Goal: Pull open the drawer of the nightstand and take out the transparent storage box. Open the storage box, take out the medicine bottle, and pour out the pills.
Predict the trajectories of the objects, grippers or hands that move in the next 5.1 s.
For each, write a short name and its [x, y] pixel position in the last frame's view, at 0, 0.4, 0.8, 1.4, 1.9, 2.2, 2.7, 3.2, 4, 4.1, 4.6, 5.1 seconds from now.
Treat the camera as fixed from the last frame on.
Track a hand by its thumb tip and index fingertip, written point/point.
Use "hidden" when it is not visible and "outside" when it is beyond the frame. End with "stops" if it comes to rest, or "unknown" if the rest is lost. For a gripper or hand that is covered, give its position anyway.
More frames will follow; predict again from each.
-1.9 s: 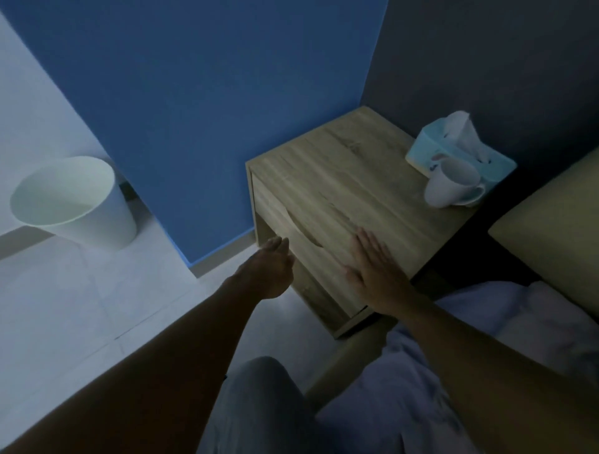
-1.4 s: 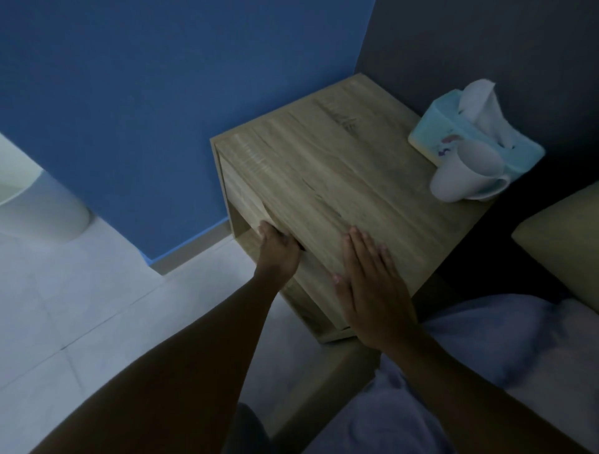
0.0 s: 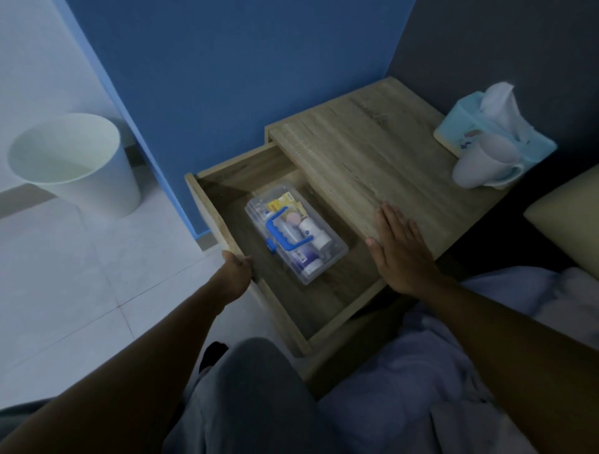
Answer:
wooden nightstand drawer: [276, 255] [292, 253] stops
transparent storage box with blue handle: [296, 233] [296, 233] [293, 232] [290, 232] [315, 151] [342, 95] [331, 115] [325, 107] [325, 109] [325, 108] [328, 105] [332, 110]
left hand: [251, 256]/[231, 252] [255, 239]/[227, 199] [267, 211]/[262, 191] [261, 202]/[252, 190] [253, 95]/[233, 94] [284, 36]/[262, 41] [296, 78]/[282, 79] [301, 117]/[284, 118] [298, 138]/[292, 122] [301, 141]/[300, 129] [295, 144]/[289, 112] [309, 158]/[314, 106]
right hand: [372, 237]/[381, 209] [338, 249]/[347, 217] [321, 252]/[347, 228] [328, 250]/[354, 235] [380, 161]/[400, 144] [410, 103]/[420, 89] [372, 125]/[389, 112] [346, 119]/[385, 95] [332, 158]/[375, 102] [331, 157]/[376, 102] [334, 143]/[366, 105] [416, 57]/[414, 53]

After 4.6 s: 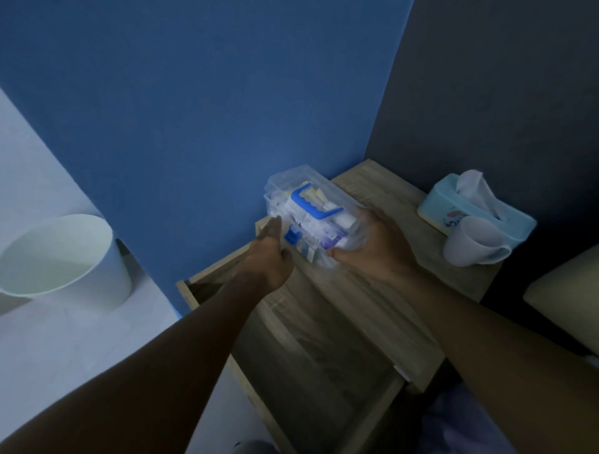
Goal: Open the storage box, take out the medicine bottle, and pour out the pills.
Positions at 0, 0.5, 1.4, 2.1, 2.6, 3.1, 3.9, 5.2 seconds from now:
small clear pill jar: hidden hidden hidden [314, 194] [371, 212] [444, 223] [496, 268] [397, 280]
round pink jar cap: [313, 202] [313, 202] [312, 202] [311, 190] [371, 206] [479, 221] [563, 276] [426, 299]
left hand: [286, 249]/[278, 217] [301, 257]/[302, 209] [302, 247]/[300, 207] [302, 248]/[299, 208] [321, 227]/[314, 198] [432, 214]/[456, 220] [469, 246]/[508, 261] [402, 280]/[400, 267]
right hand: [325, 250]/[351, 208] [391, 169]/[388, 162] [321, 199]/[311, 191] [315, 190]/[306, 183] [365, 219]/[365, 193] [445, 225]/[437, 198] [495, 280]/[470, 208] [419, 303]/[423, 302]

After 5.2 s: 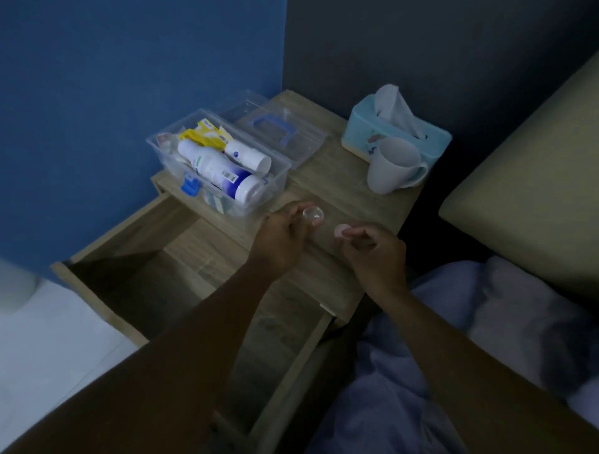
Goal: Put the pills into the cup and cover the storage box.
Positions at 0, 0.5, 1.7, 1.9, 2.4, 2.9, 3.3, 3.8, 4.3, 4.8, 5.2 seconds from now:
small clear pill jar: [313, 216] [318, 227] stops
round pink jar cap: [343, 230] [348, 244] stops
white mug: [393, 166] [393, 166] [388, 165] [380, 164] [360, 189] [348, 194] stops
left hand: [317, 215]/[316, 203] [318, 227]/[317, 210] [302, 257]/[284, 223] [301, 256]/[284, 223] [300, 256]/[283, 223] [300, 256]/[282, 224] [276, 270]/[274, 228] [192, 230]/[175, 178] [202, 235]/[185, 178] [182, 203]/[175, 171] [200, 192]/[185, 180]
right hand: [338, 237]/[342, 234] [342, 255]/[350, 232] [372, 173]/[403, 145] [361, 169]/[395, 135] [338, 196]/[373, 161] [327, 205]/[364, 168] [316, 162]/[341, 134] [279, 139]/[296, 153] [313, 74]/[312, 97] [227, 194]/[230, 161] [229, 196]/[225, 165]

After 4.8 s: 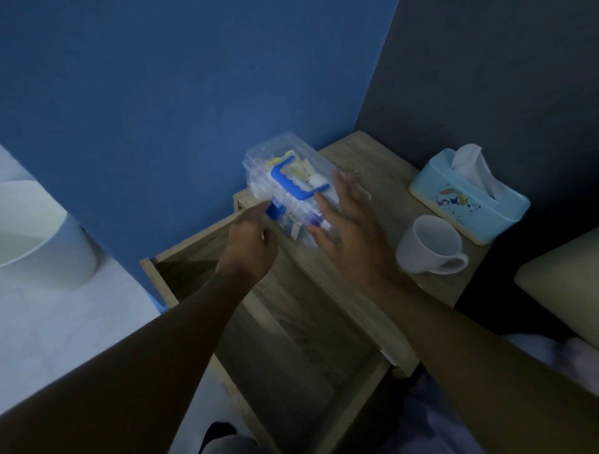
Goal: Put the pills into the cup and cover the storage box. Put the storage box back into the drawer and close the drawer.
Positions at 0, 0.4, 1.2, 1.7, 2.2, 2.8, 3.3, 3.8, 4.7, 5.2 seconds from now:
wooden nightstand drawer: [276, 332] [276, 332] [276, 332] [276, 332] [276, 332] [276, 332] [276, 332] [276, 332] [253, 348] [267, 327]
transparent storage box with blue handle: [301, 189] [303, 189] [305, 188] [302, 189] [300, 203] [269, 303] [272, 319] [273, 319] [271, 327] [271, 327]
left hand: [268, 226]/[266, 196] [282, 217]/[269, 203] [291, 218]/[274, 193] [256, 177]/[242, 162] [260, 166]/[244, 167] [226, 252]/[208, 259] [237, 291]/[233, 286] [237, 289]/[233, 289] [225, 359]/[202, 322] [259, 330]/[233, 297]
right hand: [314, 226]/[320, 195] [314, 228]/[315, 198] [315, 227]/[315, 198] [335, 196]/[335, 183] [341, 205]/[352, 210] [326, 321]/[347, 308] [315, 338]/[332, 327] [312, 340]/[334, 325] [373, 353]/[359, 313] [372, 344]/[367, 306]

